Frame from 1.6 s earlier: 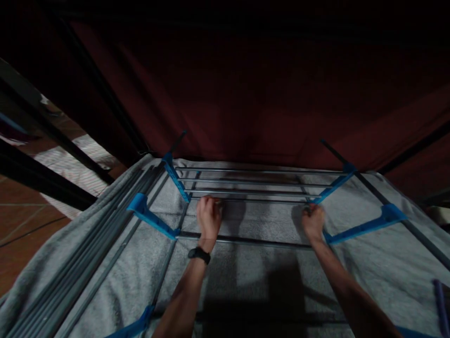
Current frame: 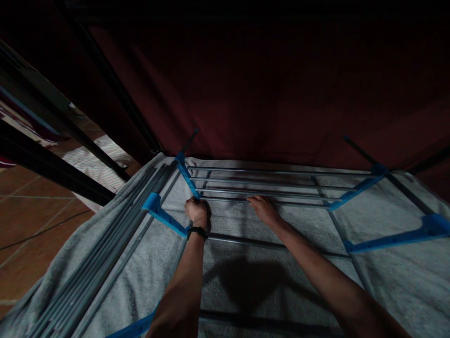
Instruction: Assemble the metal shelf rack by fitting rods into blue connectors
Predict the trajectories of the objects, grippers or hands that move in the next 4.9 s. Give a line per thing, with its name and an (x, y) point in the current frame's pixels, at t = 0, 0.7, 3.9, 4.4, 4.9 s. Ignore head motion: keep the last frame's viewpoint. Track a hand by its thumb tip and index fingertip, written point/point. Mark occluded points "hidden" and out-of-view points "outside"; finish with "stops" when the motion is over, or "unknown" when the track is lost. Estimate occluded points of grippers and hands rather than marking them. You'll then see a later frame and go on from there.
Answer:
right hand: (250, 205)/(245, 201) (251, 205)/(245, 201) (333, 217)/(331, 212) (334, 219)/(332, 213) unknown

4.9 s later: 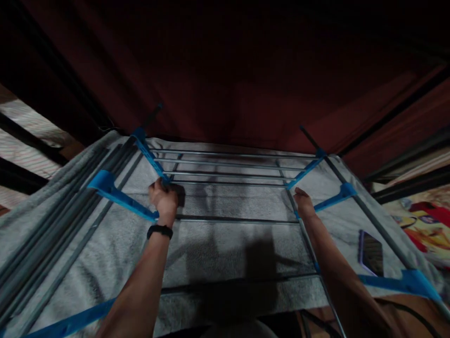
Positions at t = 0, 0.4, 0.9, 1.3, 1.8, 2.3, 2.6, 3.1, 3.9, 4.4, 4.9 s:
metal shelf rack with blue connectors: (234, 220) (231, 219) (229, 217) (229, 216) (227, 217) (228, 215) (227, 214) (226, 214) (226, 214) stops

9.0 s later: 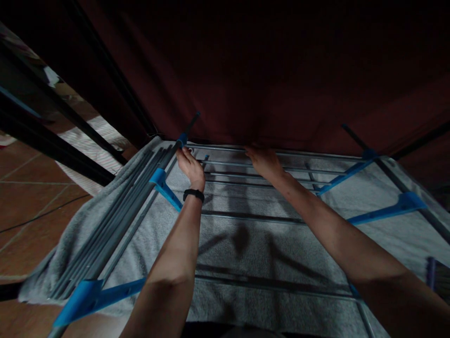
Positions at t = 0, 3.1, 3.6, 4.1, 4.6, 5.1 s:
left hand: (182, 147)/(187, 147) (180, 164)/(172, 156) (198, 189)/(198, 183) (196, 186)/(197, 185) (201, 185)/(199, 186) (201, 185)/(200, 187)
right hand: (248, 153)/(241, 152) (374, 152)/(380, 143) (273, 199)/(264, 192) (255, 189)/(249, 186) stops

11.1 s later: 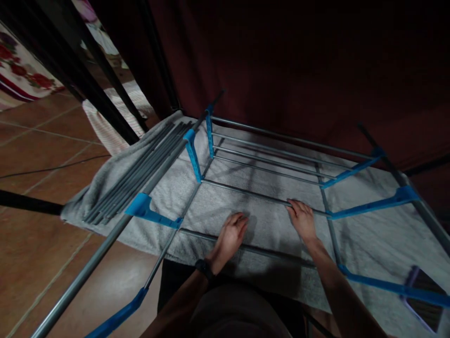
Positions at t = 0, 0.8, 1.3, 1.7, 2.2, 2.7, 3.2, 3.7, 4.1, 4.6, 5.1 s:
left hand: (245, 225)/(250, 220) (176, 240)/(169, 235) (179, 229)/(178, 228) (176, 232)/(179, 225) (177, 230)/(180, 223) (179, 231)/(182, 225) (176, 237)/(179, 225) (175, 239)/(180, 226) (175, 239)/(180, 226) (175, 239)/(180, 227) (178, 236)/(181, 228)
right hand: (289, 209)/(287, 201) (240, 251)/(238, 245) (243, 249)/(240, 247) (245, 249)/(240, 244) stops

